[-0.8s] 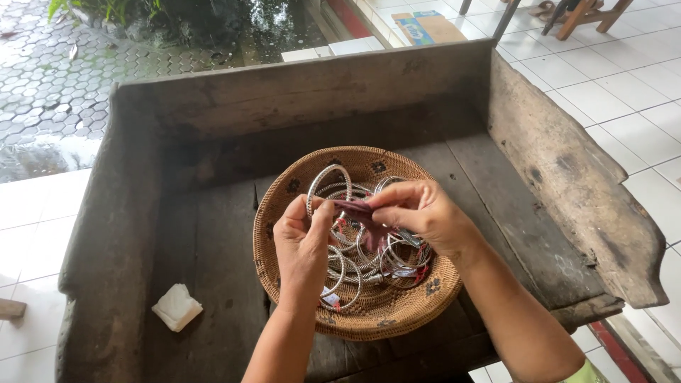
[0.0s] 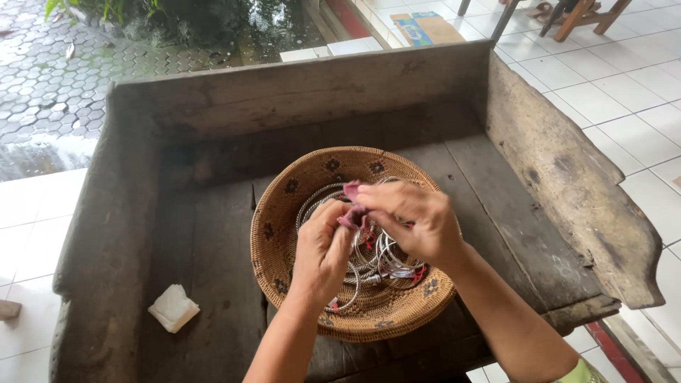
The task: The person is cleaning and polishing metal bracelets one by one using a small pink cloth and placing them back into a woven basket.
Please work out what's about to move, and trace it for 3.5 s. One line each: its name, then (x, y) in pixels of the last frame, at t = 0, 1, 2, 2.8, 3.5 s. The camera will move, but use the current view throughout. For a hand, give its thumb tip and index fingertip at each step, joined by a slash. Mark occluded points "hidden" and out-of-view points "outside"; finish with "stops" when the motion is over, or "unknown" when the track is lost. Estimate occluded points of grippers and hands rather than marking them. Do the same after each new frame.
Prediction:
textured silver bracelet: hidden (369, 212) (365, 204) (383, 207) (335, 186)
small pink cloth: (353, 206) (371, 206) (372, 191) (447, 225) (396, 293)
left hand: (351, 215)/(365, 227) (359, 219)/(373, 232) (358, 216)/(371, 228) (377, 231)/(376, 239) (337, 205)/(345, 193)
right hand: (368, 215)/(356, 206) (389, 207)/(379, 201) (382, 195)/(372, 178) (392, 197)/(379, 178) (413, 315)/(401, 320)

